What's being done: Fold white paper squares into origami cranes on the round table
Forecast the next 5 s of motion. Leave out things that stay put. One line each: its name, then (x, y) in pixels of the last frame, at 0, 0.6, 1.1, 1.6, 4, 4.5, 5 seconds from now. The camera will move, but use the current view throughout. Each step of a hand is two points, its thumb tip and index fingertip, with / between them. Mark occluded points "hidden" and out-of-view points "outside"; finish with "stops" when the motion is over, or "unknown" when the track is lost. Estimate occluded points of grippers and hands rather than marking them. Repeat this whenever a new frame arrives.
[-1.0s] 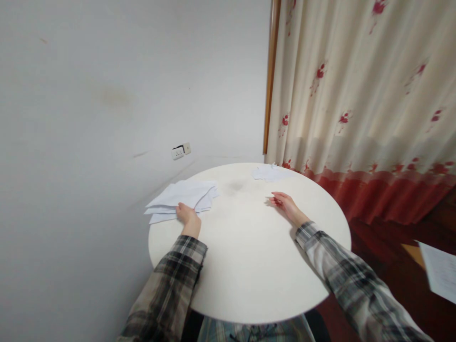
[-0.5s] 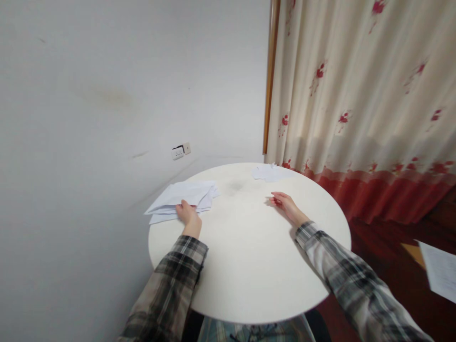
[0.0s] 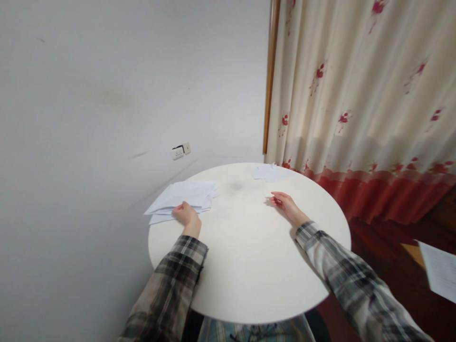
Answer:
stack of white paper squares: (182, 198) (187, 198) (190, 199) (208, 195) (246, 216) (246, 176) (245, 184)
left hand: (184, 201)/(182, 203) (196, 210)/(188, 205) (193, 216)/(190, 206) (202, 211)/(209, 207) (236, 205)/(231, 195) (227, 179)/(217, 174) (229, 184)/(221, 178)

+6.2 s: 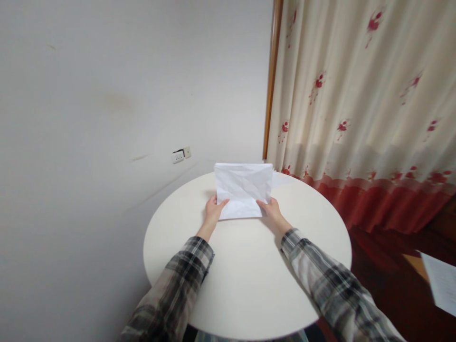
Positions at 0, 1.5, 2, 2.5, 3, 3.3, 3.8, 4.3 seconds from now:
stack of white paper squares: (243, 191) (242, 197) (243, 193) (243, 193) (244, 193) (243, 196) (252, 186) (242, 193)
left hand: (229, 200)/(224, 197) (228, 196)/(224, 194) (230, 196)/(226, 193) (230, 198)/(226, 196) (232, 200)/(227, 196) (231, 201)/(227, 200) (233, 198)/(236, 195) (228, 199)/(224, 194)
right hand: (257, 201)/(258, 199) (257, 203)/(258, 194) (257, 199)/(261, 189) (256, 199)/(259, 193) (259, 198)/(260, 193) (261, 198)/(260, 195) (264, 196)/(266, 193) (263, 195)/(263, 191)

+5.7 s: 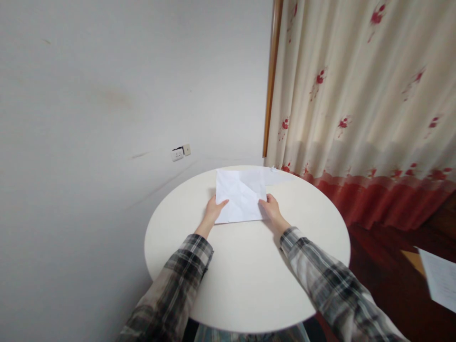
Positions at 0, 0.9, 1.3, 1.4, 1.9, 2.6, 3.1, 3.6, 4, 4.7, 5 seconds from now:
stack of white paper squares: (241, 196) (219, 193) (187, 199) stops
left hand: (228, 200)/(224, 196) (206, 204)/(208, 200) (199, 206)/(199, 203) (200, 206)/(199, 203) (206, 196)/(200, 187) (245, 217)/(241, 206) (243, 216)/(241, 206) (239, 213)/(241, 207) unknown
right hand: (260, 201)/(260, 198) (261, 203)/(263, 199) (261, 203)/(263, 200) (260, 204)/(263, 200) (263, 201)/(263, 195) (246, 216)/(250, 204) unknown

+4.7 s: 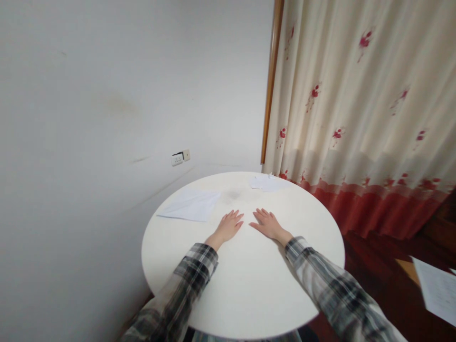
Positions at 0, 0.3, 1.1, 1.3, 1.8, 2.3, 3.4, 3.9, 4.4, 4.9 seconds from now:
single white paper square: hidden hidden hidden hidden hidden hidden (234, 195) (245, 212) (249, 225) (250, 225)

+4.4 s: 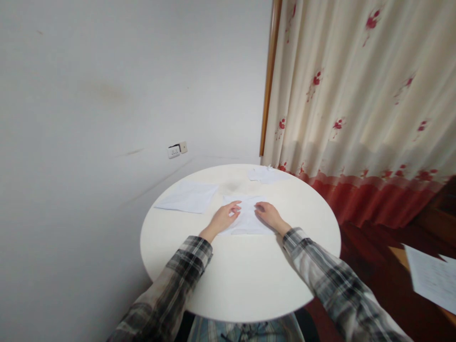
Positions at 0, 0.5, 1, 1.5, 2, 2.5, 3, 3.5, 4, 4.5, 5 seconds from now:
single white paper square: (246, 216) (246, 215) (246, 221) (246, 222) (246, 222) (246, 222) (246, 222) (246, 222) (246, 220) (244, 212) (246, 205)
left hand: (240, 213)/(242, 204) (243, 220)/(246, 212) (241, 218)/(244, 211) (233, 211)/(225, 204) (232, 211)/(226, 204) (232, 211)/(227, 206) (232, 211)/(223, 203) (230, 204)/(222, 194) (236, 208)/(236, 204) (228, 201)/(229, 197) (232, 206)/(233, 203)
right hand: (257, 211)/(255, 206) (257, 211)/(255, 206) (256, 212)/(250, 206) (253, 213)/(248, 207) (253, 213)/(249, 208) (253, 213)/(250, 208) (254, 213)/(250, 209) (254, 213)/(250, 210) (254, 213)/(250, 208) (259, 205)/(259, 201) (261, 203)/(261, 200)

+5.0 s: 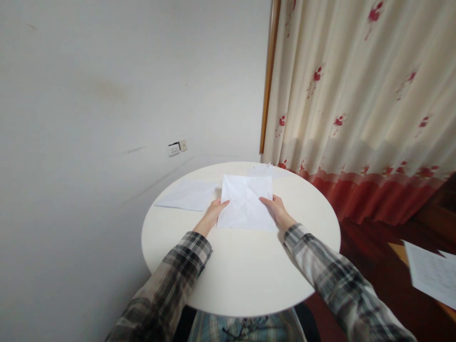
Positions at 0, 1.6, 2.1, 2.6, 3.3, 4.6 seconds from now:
single white paper square: (246, 201) (245, 201) (244, 204) (243, 211) (247, 215) (243, 213)
right hand: (261, 199)/(261, 196) (259, 203)/(258, 198) (260, 204)/(259, 198) (262, 205)/(261, 205) (265, 209)/(262, 208) (267, 200)/(262, 202)

